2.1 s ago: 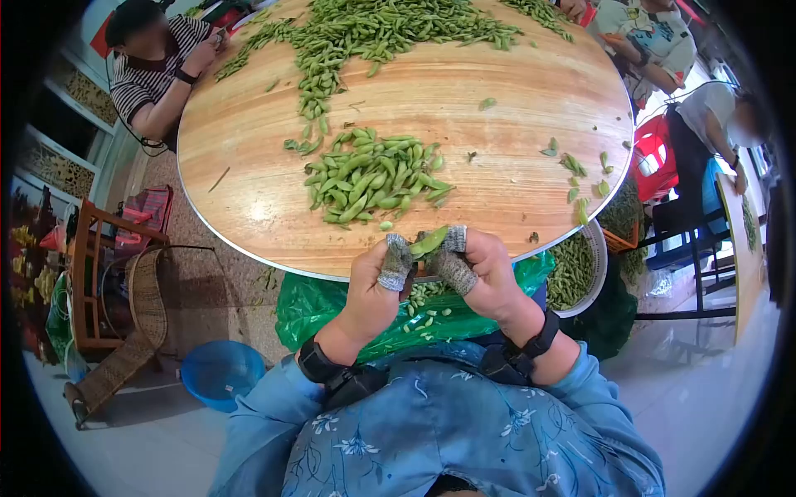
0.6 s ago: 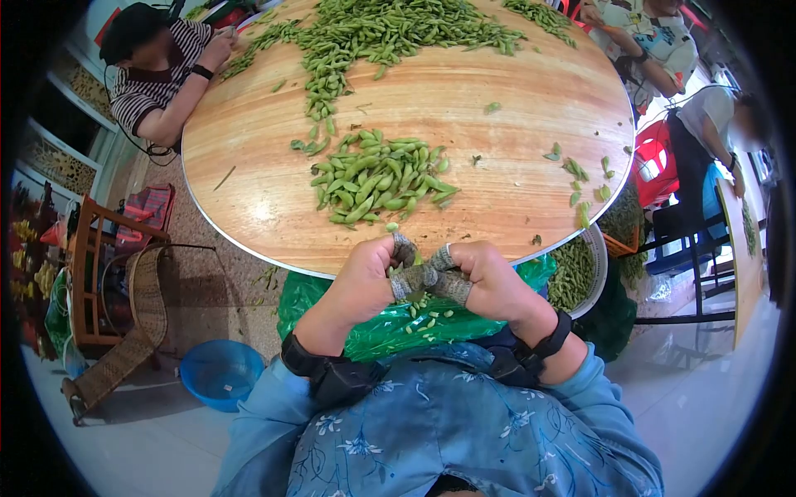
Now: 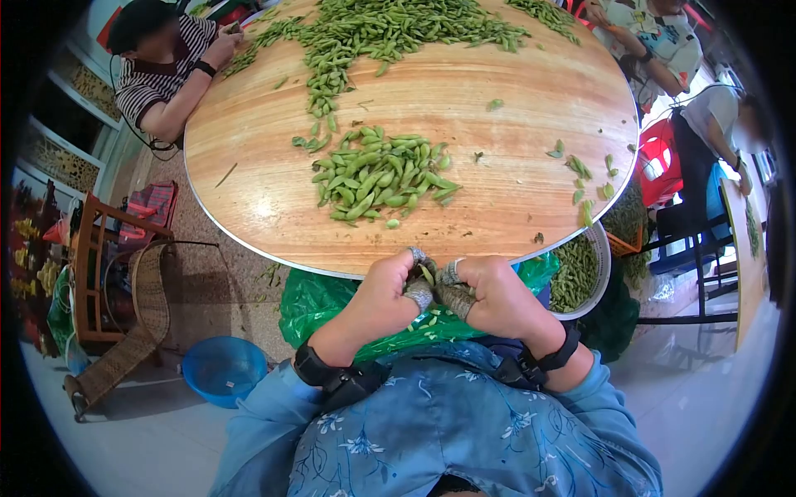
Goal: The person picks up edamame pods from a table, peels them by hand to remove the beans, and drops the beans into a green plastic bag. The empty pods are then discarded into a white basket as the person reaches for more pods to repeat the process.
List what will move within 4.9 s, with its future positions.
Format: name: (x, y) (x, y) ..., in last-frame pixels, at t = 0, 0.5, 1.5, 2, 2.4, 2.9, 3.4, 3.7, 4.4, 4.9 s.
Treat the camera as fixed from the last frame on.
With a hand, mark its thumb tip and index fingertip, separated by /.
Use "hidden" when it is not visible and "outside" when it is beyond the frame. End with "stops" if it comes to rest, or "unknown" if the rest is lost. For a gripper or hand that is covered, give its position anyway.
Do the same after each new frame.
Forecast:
long green edamame pod: (427, 275) (582, 250) hidden hidden hidden hidden hidden hidden hidden hidden
joined pair of edamame pods: (444, 188) (444, 188) (449, 195) (448, 236) (448, 240) (451, 241) (451, 252) (451, 244) (431, 257) (454, 262)
left hand: (425, 292)/(433, 275) (381, 240)/(389, 222) (433, 219)/(428, 205) (430, 266)/(430, 247) (419, 270)/(422, 263) (422, 274)/(422, 270) (443, 283)/(438, 270) (441, 266)/(436, 258) (420, 262)/(436, 253) (426, 260)/(442, 248)
right hand: (451, 296)/(451, 288) (588, 258)/(586, 254) (491, 251)/(483, 239) (464, 260)/(456, 261) (460, 259)/(454, 262) (463, 264)/(457, 263) (460, 269)/(457, 268) (455, 267)/(454, 267) (449, 285)/(446, 270) (470, 276)/(465, 273)

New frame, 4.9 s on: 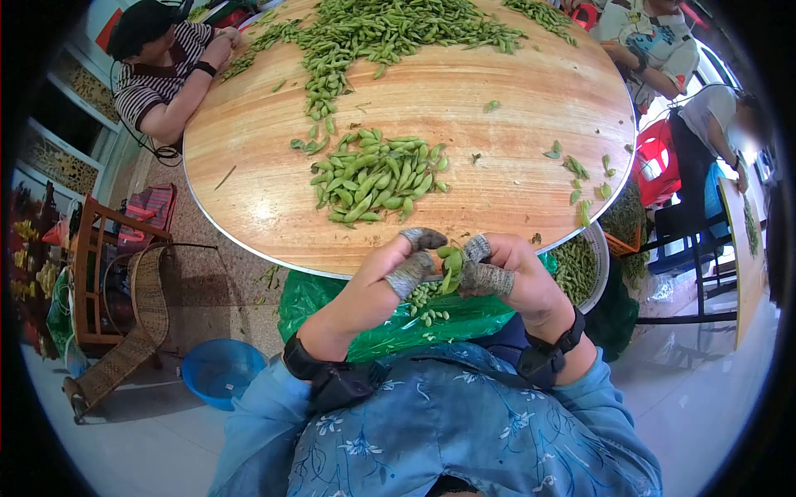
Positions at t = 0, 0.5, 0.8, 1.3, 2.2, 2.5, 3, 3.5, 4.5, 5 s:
joined pair of edamame pods: (451, 262) (437, 244) (443, 247) (446, 245) (447, 244) (443, 241) (538, 242) (555, 239) hidden hidden
left hand: (424, 260)/(440, 248) (434, 263)/(426, 249) (429, 271)/(427, 252) (420, 282)/(427, 267) (446, 272)/(439, 264) (437, 263)/(437, 267) (427, 290)/(430, 282) (420, 198)/(409, 191) (404, 222)/(399, 212) (464, 211)/(461, 202)
right hand: (468, 276)/(463, 273) (483, 249)/(476, 240) (462, 265)/(453, 258) (457, 266)/(455, 265) (458, 268)/(459, 268) (452, 275)/(460, 270) (546, 257)/(547, 245) (570, 246)/(570, 231) (599, 227)/(601, 206) (525, 233)/(525, 211)

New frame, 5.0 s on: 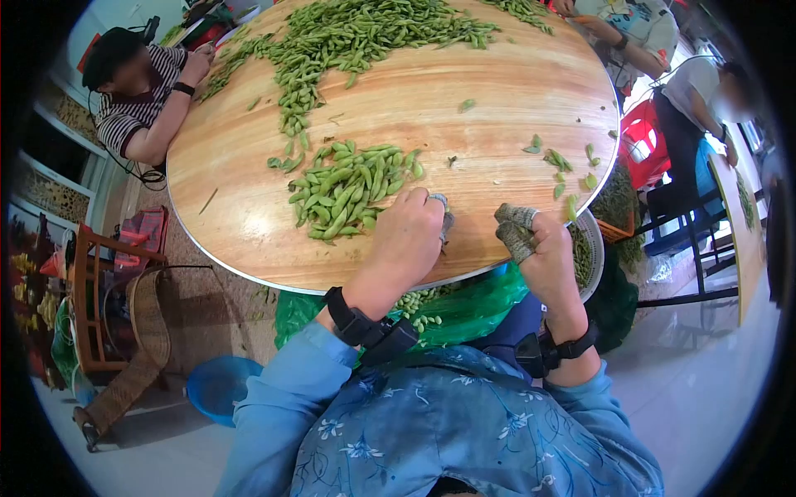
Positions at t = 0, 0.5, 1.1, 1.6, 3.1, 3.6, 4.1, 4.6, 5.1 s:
short edamame pod: (446, 220) (456, 247) (437, 273) hidden hidden hidden hidden hidden hidden
green edamame pod: hidden hidden (380, 228) (379, 228) (428, 260) (430, 263) (424, 262) (424, 271) (414, 284)
left hand: (441, 218)/(437, 209) (443, 258)/(442, 246) (436, 286)/(431, 275) (368, 235)/(371, 218) (404, 282)/(408, 265) (405, 288)/(411, 268) (409, 267)/(419, 268) (422, 277)/(417, 277) (412, 279)/(412, 283)
right hand: (506, 235)/(504, 212) (471, 249)/(460, 239) (452, 283)/(445, 271) (599, 238)/(603, 229) (447, 265)/(435, 268) (445, 264)/(436, 268) (443, 265)/(431, 255) (434, 281)/(429, 274) (427, 296)/(425, 284)

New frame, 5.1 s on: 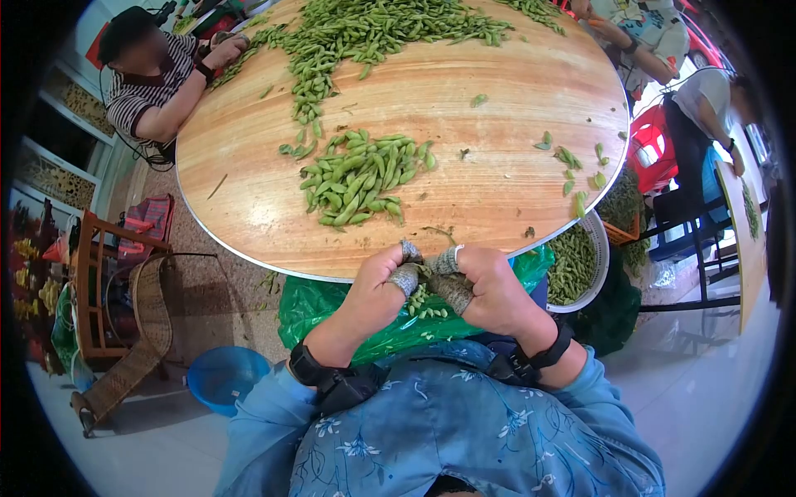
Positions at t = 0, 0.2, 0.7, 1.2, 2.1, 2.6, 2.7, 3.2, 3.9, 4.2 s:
small green edamame pod: (394, 209) (394, 209) (395, 210) (421, 227) (435, 246) (436, 252) (432, 256) (421, 274) (414, 278) (409, 283)
left hand: (423, 267)/(423, 271) (423, 284)/(432, 272) (383, 221)/(381, 209) (409, 232)/(413, 230) (425, 255)/(421, 252) (427, 269)/(428, 254) (424, 265)/(426, 257) (417, 270)/(420, 276) (403, 262)/(409, 262) (397, 266)/(404, 261)
right hand: (437, 285)/(436, 272) (443, 285)/(440, 274) (608, 239)/(608, 222) (458, 252)/(447, 234) (442, 253)/(439, 257) (443, 263)/(441, 262) (442, 266)/(439, 263) (434, 286)/(435, 276) (436, 289)/(438, 282) (433, 295)/(436, 286)

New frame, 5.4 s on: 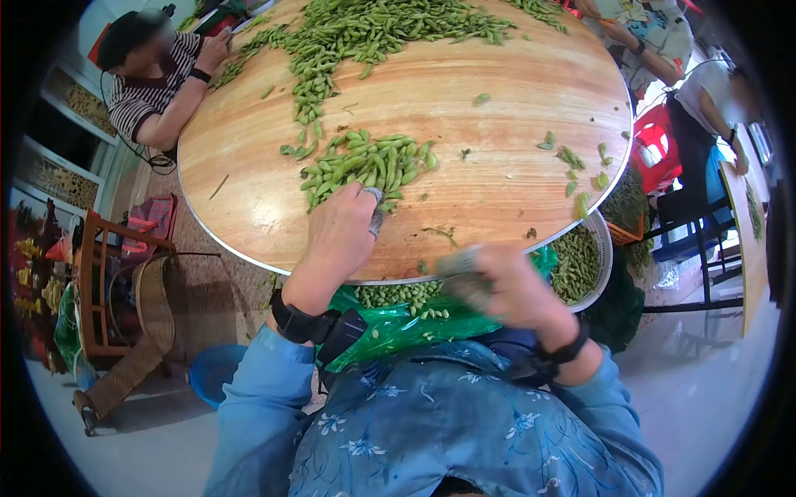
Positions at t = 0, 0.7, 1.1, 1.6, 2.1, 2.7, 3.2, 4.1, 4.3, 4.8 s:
plump green edamame pod: (384, 206) (428, 239) (431, 238) (440, 246) (441, 250) (441, 258) (438, 255) (453, 233) (540, 167) (563, 159)
left hand: (371, 215)/(369, 206) (425, 252)/(419, 231) (425, 260)/(415, 241) (417, 270)/(420, 251) (411, 276)/(420, 253) (424, 277)/(426, 264) (424, 271)/(424, 255) (410, 267)/(419, 246) (425, 310)/(437, 299) (351, 230)/(344, 217)
right hand: (452, 289)/(446, 273) (439, 239)/(429, 225) (456, 240)/(447, 222) (452, 255)/(443, 250) (456, 259)/(446, 260) (451, 258)/(444, 257) (446, 261)/(443, 255) (468, 243)/(464, 224) (542, 209)/(547, 188) (465, 240)/(452, 227)

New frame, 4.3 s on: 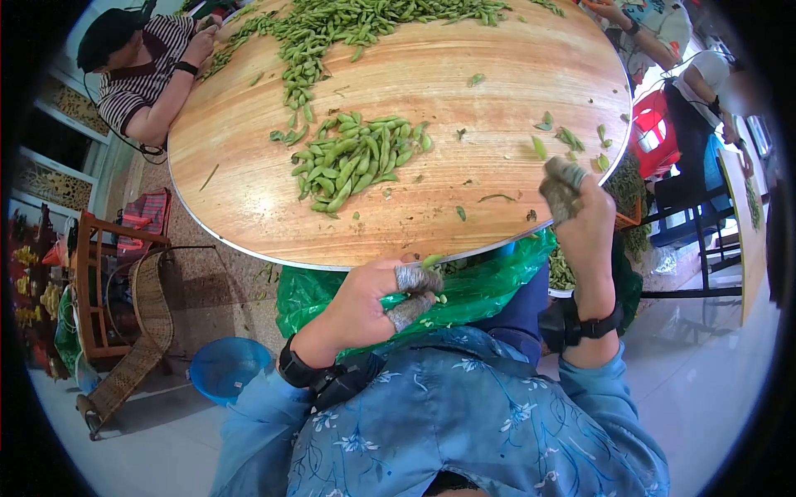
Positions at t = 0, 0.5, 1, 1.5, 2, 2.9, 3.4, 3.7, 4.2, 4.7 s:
plump green edamame pod: (539, 148) (562, 140) stops
slim green edamame pod: hidden hidden (360, 182) hidden hidden (443, 235) (442, 236) (436, 239) (423, 251) (425, 260)
left hand: (422, 296)/(435, 285) (344, 215)/(336, 201) (373, 194)/(366, 179) (438, 219)/(435, 210) (442, 218)/(451, 209) (431, 248)/(429, 244) (432, 252)/(426, 243) (431, 257)/(426, 242) (416, 260)/(418, 246) (419, 257)/(427, 242)
right hand: (543, 190)/(547, 168) (463, 222)/(449, 209) (604, 180)/(605, 164) (541, 187)/(538, 182) (496, 209)/(492, 184) (461, 241)/(447, 242) (455, 242)/(444, 241) (448, 247)/(441, 242) (442, 266)/(433, 250) (445, 273)/(445, 264)

